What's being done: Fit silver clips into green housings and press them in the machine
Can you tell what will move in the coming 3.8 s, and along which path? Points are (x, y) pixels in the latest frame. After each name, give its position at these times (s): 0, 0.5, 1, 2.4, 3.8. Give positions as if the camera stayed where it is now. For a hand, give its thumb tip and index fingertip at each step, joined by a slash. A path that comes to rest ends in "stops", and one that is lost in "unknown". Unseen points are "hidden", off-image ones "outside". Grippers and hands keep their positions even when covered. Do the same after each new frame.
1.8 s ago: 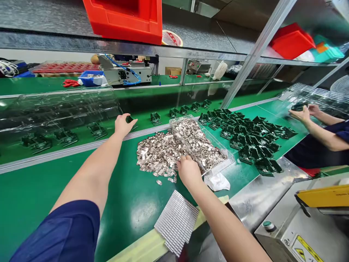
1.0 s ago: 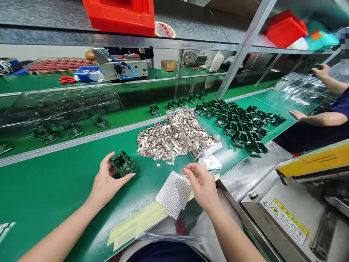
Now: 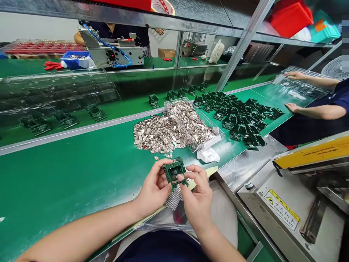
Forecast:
green plastic housing: (176, 172) (176, 178) (177, 186) (181, 187) hidden
left hand: (177, 185)/(172, 164) (176, 179)/(173, 169) (179, 185)/(175, 175) (180, 189)/(179, 176) outside
right hand: (182, 179)/(181, 178) (181, 179)/(182, 179) (183, 185)/(185, 186) (191, 194)/(186, 194) unknown

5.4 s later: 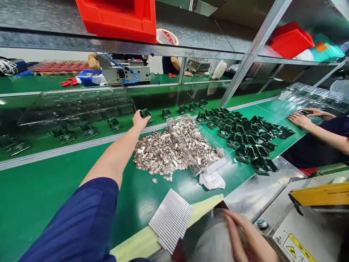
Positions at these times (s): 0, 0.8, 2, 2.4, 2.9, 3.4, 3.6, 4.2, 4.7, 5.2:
green plastic housing: (146, 114) (158, 117) stops
green plastic housing: (115, 124) (114, 129) (163, 225) (163, 227) (167, 238) (184, 207) (184, 206) (184, 213) (188, 224) outside
small silver clip: hidden (175, 158) (169, 224) (170, 228) hidden hidden hidden hidden hidden hidden
left hand: (152, 118)/(143, 111) (122, 131)/(118, 126) (165, 241)/(164, 210) (161, 231)/(164, 212) (168, 240)/(167, 218) (184, 211)/(184, 193) (184, 213)/(183, 194) (182, 215)/(183, 197) (182, 224)/(187, 208) outside/(228, 241)

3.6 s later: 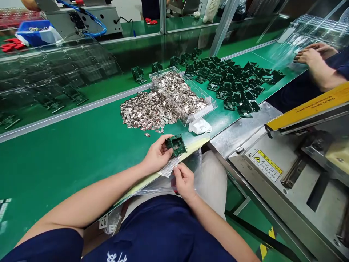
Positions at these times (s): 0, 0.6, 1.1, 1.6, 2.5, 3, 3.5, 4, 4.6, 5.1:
green plastic housing: hidden outside outside outside (250, 163) (242, 171) (194, 90) (132, 75) (138, 74) (138, 74)
green plastic housing: (176, 146) (175, 147) (180, 153) (210, 167) outside outside stops
green plastic housing: (76, 95) (76, 95) (76, 95) (76, 95) (76, 95) (76, 95) (76, 95) (76, 95) (97, 109) (102, 136)
small silver clip: hidden hidden hidden hidden hidden hidden hidden hidden (156, 113) (153, 131)
left hand: (176, 150)/(174, 138) (173, 150)/(174, 139) (174, 155)/(177, 145) (210, 170)/(211, 158) (279, 178)/(279, 155) (242, 179)/(252, 161) (186, 99)/(186, 81) (130, 77)/(119, 68) (107, 105)/(101, 100) (114, 142)/(99, 129)
right hand: (175, 168)/(173, 176) (186, 157)/(181, 156) (178, 150)/(181, 156) (212, 170)/(222, 159) outside unknown

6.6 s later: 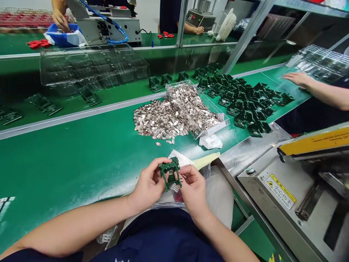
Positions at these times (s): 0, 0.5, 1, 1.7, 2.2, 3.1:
green plastic housing: (171, 173) (194, 167) (191, 160) (194, 162) (192, 165) (222, 185)
left hand: (170, 175)/(171, 164) (190, 166)/(192, 156) (194, 165)/(189, 153) (195, 166)/(192, 155) (192, 167)/(192, 157) (210, 180)/(216, 169)
right hand: (176, 172)/(179, 175) (185, 180)/(182, 188) (185, 182)/(182, 189) (183, 188)/(184, 198) (203, 174)/(199, 173) (219, 194)/(236, 172)

